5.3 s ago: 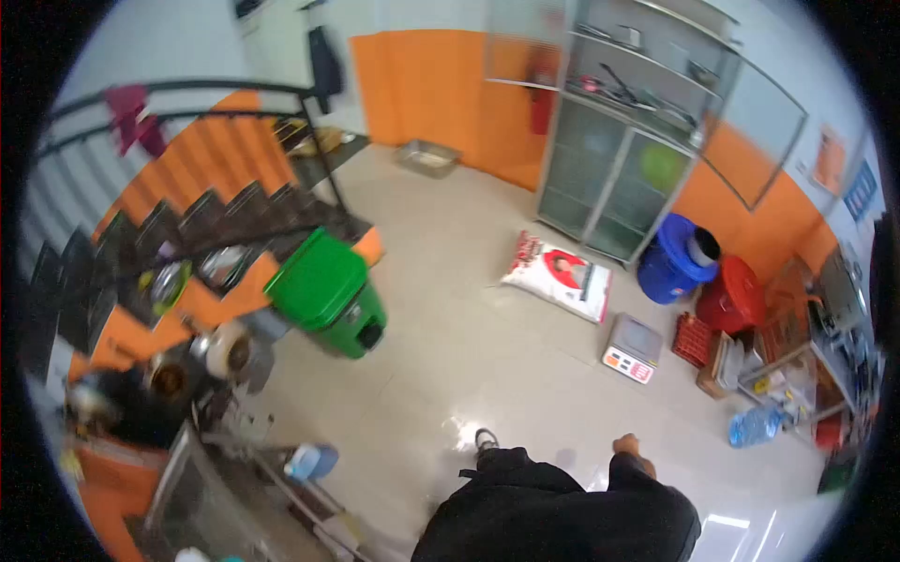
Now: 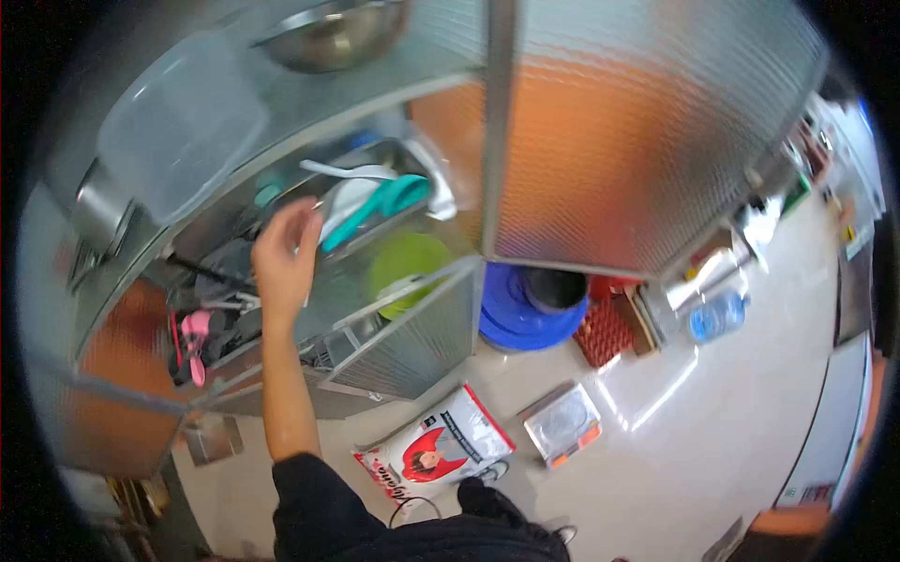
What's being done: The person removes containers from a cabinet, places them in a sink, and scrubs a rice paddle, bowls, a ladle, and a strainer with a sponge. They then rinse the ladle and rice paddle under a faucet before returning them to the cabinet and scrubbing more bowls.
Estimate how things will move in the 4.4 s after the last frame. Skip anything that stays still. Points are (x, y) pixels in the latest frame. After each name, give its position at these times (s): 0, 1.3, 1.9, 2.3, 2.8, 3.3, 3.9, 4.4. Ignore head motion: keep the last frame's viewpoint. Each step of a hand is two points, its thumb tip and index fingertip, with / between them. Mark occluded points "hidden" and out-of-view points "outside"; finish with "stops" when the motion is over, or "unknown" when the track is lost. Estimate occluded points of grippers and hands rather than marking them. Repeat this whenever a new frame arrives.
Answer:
left hand: (329, 240)/(327, 226) outside unknown
right hand: (618, 558)/(618, 556) outside unknown

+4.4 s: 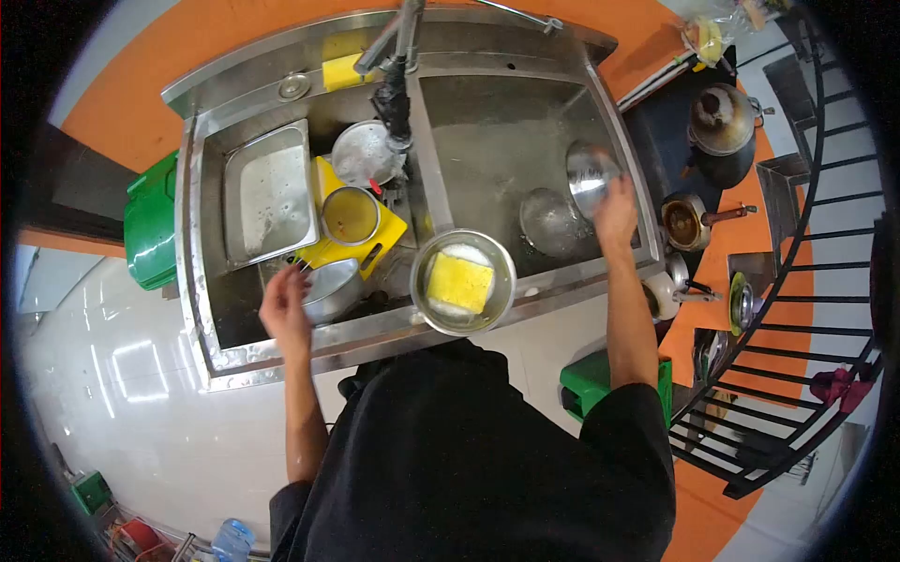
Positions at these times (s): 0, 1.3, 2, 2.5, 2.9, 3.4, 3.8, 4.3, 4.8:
steel mixing bowl: (592, 180) (300, 256) (304, 229) (304, 229) (324, 218) (272, 198) (268, 218) (269, 229) (290, 240)
yellow sponge: (460, 282) (292, 266) (299, 186) (353, 181) (328, 166) (326, 182) (347, 202) (244, 201) (299, 166)
left hand: (294, 274)/(294, 263) (284, 306)/(267, 268) (278, 257)/(266, 238) (289, 259)/(258, 227) (297, 258)/(268, 218) (222, 237)/(213, 226) (208, 235)/(228, 222) (230, 233)/(243, 243) (236, 243)/(248, 263)
right hand: (607, 196)/(613, 178) (310, 276)/(294, 256) (303, 208)/(290, 192) (338, 207)/(332, 189) (321, 186)/(317, 166) (337, 203)/(333, 183) (351, 203)/(342, 183) (239, 215)/(240, 182) (277, 167)/(286, 167)

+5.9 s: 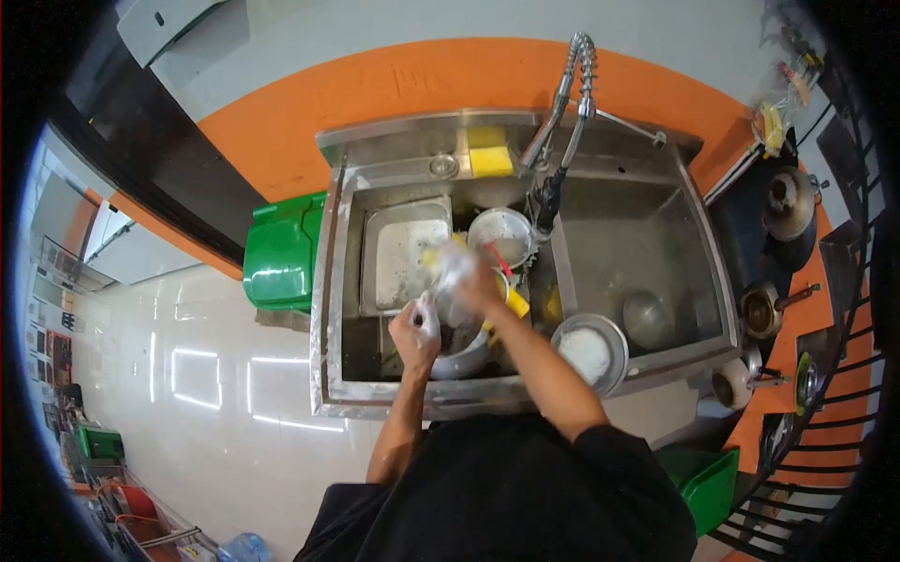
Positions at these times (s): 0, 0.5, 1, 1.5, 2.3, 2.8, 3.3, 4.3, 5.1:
steel mixing bowl: (453, 309) (452, 299) (447, 306) (435, 296) (426, 303) (442, 332) (411, 331) (388, 341) (388, 341)
steel mixing bowl: (647, 319) (647, 319) (647, 319) (647, 319) (647, 319) (647, 319) (647, 319) (638, 328) (653, 301)
yellow sponge: (444, 257) (457, 251) (436, 262) (474, 249) (462, 290) (579, 264) (638, 301) (474, 362) (478, 336)
left hand: (424, 300)/(424, 309) (422, 296)/(432, 302) (412, 292)/(417, 311) (406, 289)/(416, 281) (400, 289)/(423, 278) (462, 308)/(457, 320) (476, 338)/(465, 327) (485, 357)/(469, 344) (486, 338)/(473, 325)
right hand: (446, 265)/(444, 255) (446, 270)/(443, 255) (435, 268)/(431, 254) (463, 261)/(456, 255) (468, 282)/(465, 268) (569, 252)/(579, 263) (634, 276)/(633, 276) (609, 332)/(610, 331) (683, 276)/(677, 279)

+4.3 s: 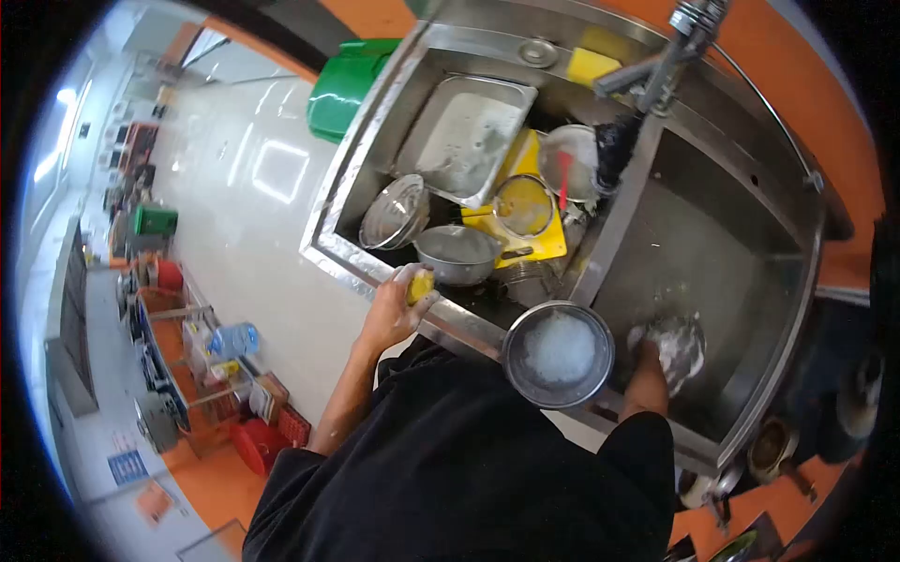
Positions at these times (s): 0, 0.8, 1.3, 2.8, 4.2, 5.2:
steel mixing bowl: (669, 351) (694, 345) (522, 260) (448, 248) (423, 200) (405, 211)
yellow sponge: (419, 287) (447, 261) (446, 292) (453, 212) (444, 179) (506, 139)
left hand: (434, 289)/(427, 266) (452, 268)/(451, 246) (449, 293)/(463, 263) (435, 220)/(442, 224) (380, 191)/(401, 194) (353, 198)/(381, 204)
right hand: (640, 333)/(642, 332) (735, 354)/(730, 349) (496, 240)/(526, 230) (450, 223)/(470, 188) (423, 147)/(443, 131) (479, 129)/(482, 116)

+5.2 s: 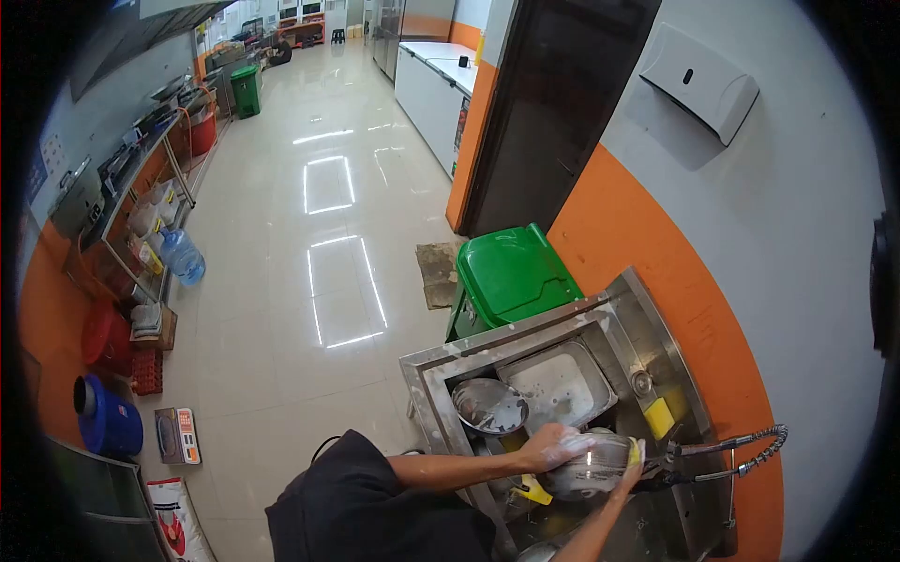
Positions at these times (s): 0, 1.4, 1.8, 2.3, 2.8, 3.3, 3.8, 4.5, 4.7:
steel mixing bowl: (591, 464) (576, 454) (569, 474) (563, 448) (576, 456) (572, 433) (581, 428) (570, 462) (567, 464)
yellow sponge: (636, 454) (593, 451) (609, 466) (579, 453) (596, 443) (581, 462) (613, 460) (617, 462) (576, 453)
left hand: (589, 442)/(577, 446) (568, 437)/(567, 438) (573, 466)/(566, 463) (560, 428)/(555, 430) (573, 454)/(570, 455) (554, 402)/(567, 411) (563, 393)/(577, 401) (552, 432)/(561, 436) (541, 446)/(549, 447)
right hand: (631, 440)/(630, 430) (588, 451)/(601, 439) (608, 449)/(605, 446) (582, 446)/(591, 433) (595, 434)/(596, 429) (573, 454)/(588, 440) (613, 444)/(626, 435) (627, 449)/(628, 441) (582, 456)/(585, 445)

